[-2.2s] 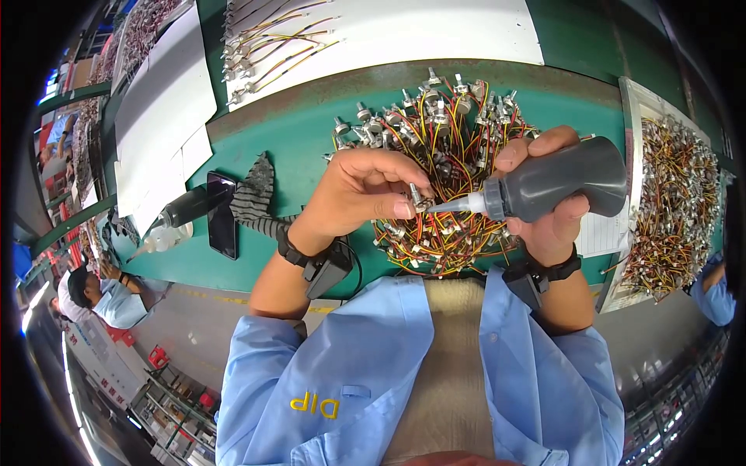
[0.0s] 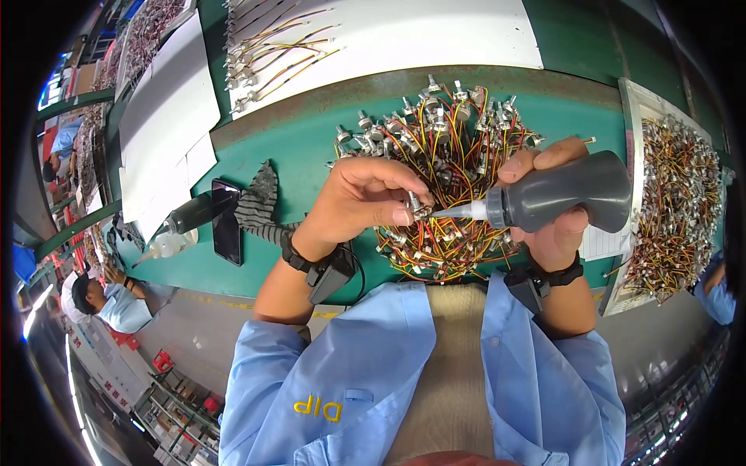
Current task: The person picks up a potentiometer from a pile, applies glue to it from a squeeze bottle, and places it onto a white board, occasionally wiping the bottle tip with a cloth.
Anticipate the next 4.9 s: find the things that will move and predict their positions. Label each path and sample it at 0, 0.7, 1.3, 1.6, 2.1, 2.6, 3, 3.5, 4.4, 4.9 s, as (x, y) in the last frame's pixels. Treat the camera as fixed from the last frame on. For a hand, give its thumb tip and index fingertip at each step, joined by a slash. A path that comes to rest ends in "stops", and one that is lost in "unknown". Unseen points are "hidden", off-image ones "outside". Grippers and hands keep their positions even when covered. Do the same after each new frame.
dark grey glue squeeze bottle: (555, 196) (597, 153) (585, 143) (587, 144) (585, 143) (584, 144) (605, 147) (642, 162) (536, 178) (538, 180)
metal potentiometer with wires: hidden (342, 157) (236, 36) (233, 33) hidden hidden hidden hidden hidden hidden
metal potentiometer with wires: hidden hidden hidden hidden hidden (314, 173) (322, 160) (422, 201) (414, 214) (413, 212)
right hand: (584, 227)/(533, 156) (634, 164)/(588, 122) (618, 142)/(575, 109) (618, 144)/(575, 112) (617, 141)/(575, 110) (618, 141)/(572, 110) (639, 149)/(600, 118) (672, 178)/(633, 132) (574, 189)/(511, 140) (571, 196)/(512, 143)

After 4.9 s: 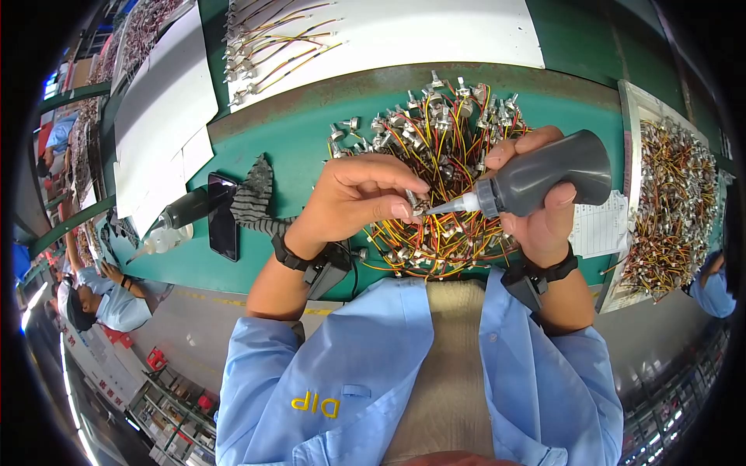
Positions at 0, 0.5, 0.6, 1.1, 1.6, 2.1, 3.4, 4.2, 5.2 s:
dark grey glue squeeze bottle: (542, 177) (543, 177) (544, 178) (546, 180) (548, 181) (549, 198) (585, 157) (585, 153) (589, 167)
metal potentiometer with wires: (416, 207) (417, 205) (416, 205) (415, 205) (417, 203) (417, 209) (230, 18) hidden hidden
left hand: (406, 209)/(420, 188) (406, 207)/(422, 185) (406, 208)/(423, 186) (405, 207)/(421, 182) (406, 205)/(422, 183) (405, 216)/(409, 200) (227, 18)/(228, 14) (378, 110)/(393, 93) (424, 213)/(438, 195)

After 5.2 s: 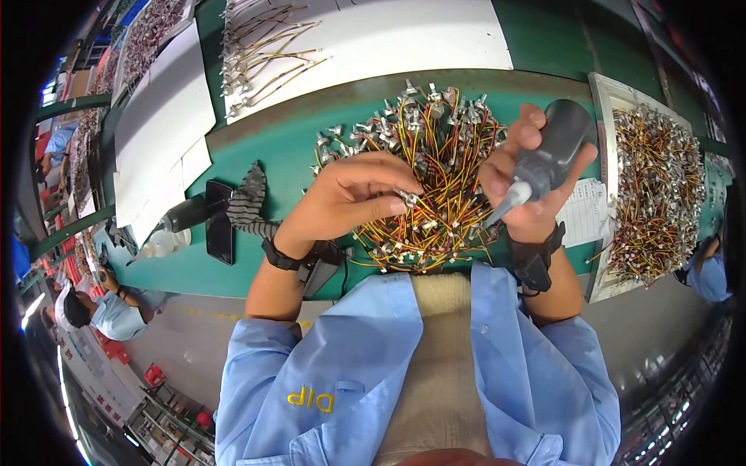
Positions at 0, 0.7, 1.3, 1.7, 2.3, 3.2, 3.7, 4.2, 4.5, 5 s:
dark grey glue squeeze bottle: (550, 149) (506, 162) (505, 163) (507, 165) (508, 169) (510, 171) (518, 177) (510, 186) (506, 188) (547, 167)
metal potentiometer with wires: (408, 199) (396, 192) (395, 192) (394, 192) (395, 191) (395, 193) (394, 196) (393, 196) (393, 196) (393, 190)
left hand: (402, 205)/(413, 188) (387, 194)/(400, 176) (388, 197)/(402, 180) (386, 195)/(402, 177) (385, 193)/(400, 175) (383, 195)/(399, 177) (384, 202)/(386, 187) unknown
right hand: (596, 152)/(535, 121) (540, 175)/(485, 133) (538, 176)/(488, 134) (539, 182)/(490, 136) (535, 188)/(489, 136) (531, 194)/(492, 137) (546, 200)/(507, 143) (529, 223)/(498, 151) (522, 226)/(496, 153) (581, 205)/(537, 136)

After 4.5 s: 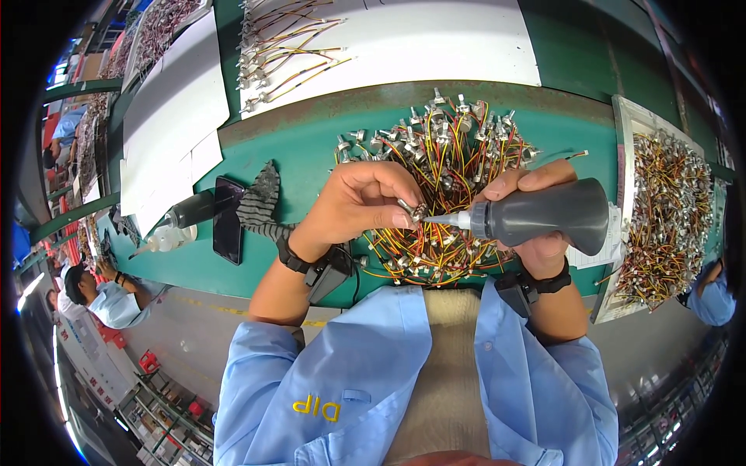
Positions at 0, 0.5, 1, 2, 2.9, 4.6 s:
dark grey glue squeeze bottle: (536, 217) (576, 197) (546, 265) (548, 249) (589, 186) (596, 173)
metal potentiometer with wires: (415, 212) (416, 206) (409, 209) (404, 209) (249, 16) hidden
left hand: (407, 220)/(407, 204) (402, 208)/(414, 198) (398, 220)/(397, 204) (391, 213)/(390, 196) (251, 14)/(251, 12) (336, 246)/(349, 211)
right hand: (549, 258)/(527, 178) (606, 238)/(568, 163) (538, 323)/(567, 231) (552, 309)/(555, 214) (625, 212)/(586, 147) (630, 186)/(587, 132)

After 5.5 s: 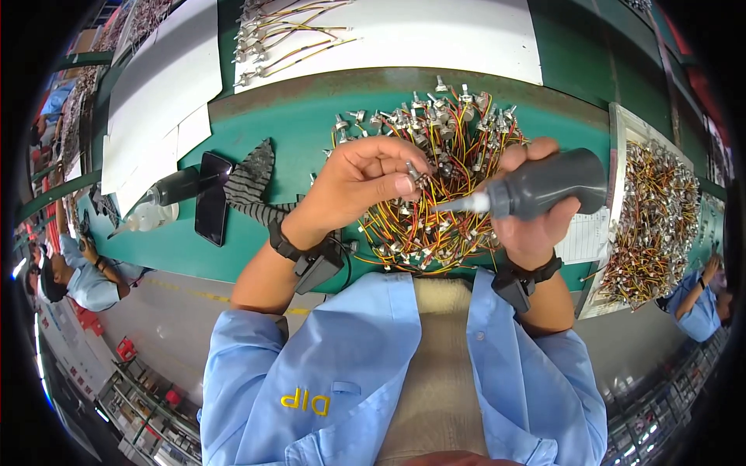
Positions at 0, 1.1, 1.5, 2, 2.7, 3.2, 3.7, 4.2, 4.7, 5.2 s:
dark grey glue squeeze bottle: (544, 186) (539, 186) (538, 190) (540, 188) (541, 190) (543, 190) (582, 158) (582, 153) (577, 150) (576, 148)
metal potentiometer with wires: (417, 178) (414, 183) (414, 184) (412, 182) (412, 184) (413, 184) (374, 155) outside outside outside
left hand: (412, 185)/(421, 165) (405, 187)/(411, 170) (406, 187)/(412, 171) (404, 186)/(412, 170) (403, 184)/(411, 170) (403, 184)/(411, 170) (357, 152)/(372, 138) outside outside outside
right hand: (578, 212)/(523, 152) (566, 210)/(525, 145) (563, 215)/(526, 148) (560, 215)/(529, 147) (555, 216)/(530, 150) (557, 215)/(533, 148) (613, 171)/(575, 127) (608, 157)/(578, 125) (602, 153)/(572, 123) (602, 149)/(570, 117)

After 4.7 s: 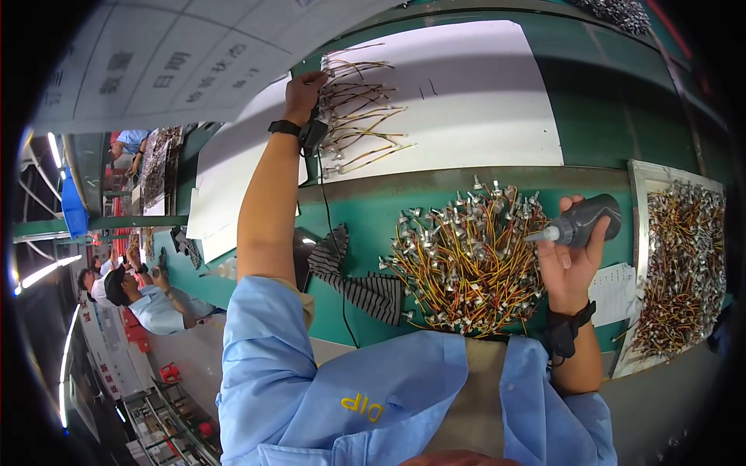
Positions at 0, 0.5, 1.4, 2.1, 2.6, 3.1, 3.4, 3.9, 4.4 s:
dark grey glue squeeze bottle: (584, 221) (582, 220) (591, 222) (596, 218) (608, 213) (607, 213) (604, 213) (565, 254) (549, 253)
metal potentiometer with wires: hidden hidden hidden hidden (520, 196) (461, 224) (389, 307) (461, 279) (458, 278)
left hand: (327, 79)/(323, 74) (310, 81)/(302, 74) (493, 200)/(508, 195) (469, 212)/(486, 193) (515, 204)/(531, 199) (457, 241)/(465, 219) (391, 308)/(401, 291) (456, 278)/(467, 267) (452, 281)/(462, 265)
right hand: (606, 218)/(578, 198) (605, 215)/(575, 194) (614, 217)/(583, 192) (621, 216)/(591, 192) (632, 213)/(608, 188) (630, 211)/(602, 187) (627, 210)/(600, 187) (599, 259)/(550, 232) (578, 265)/(538, 229)

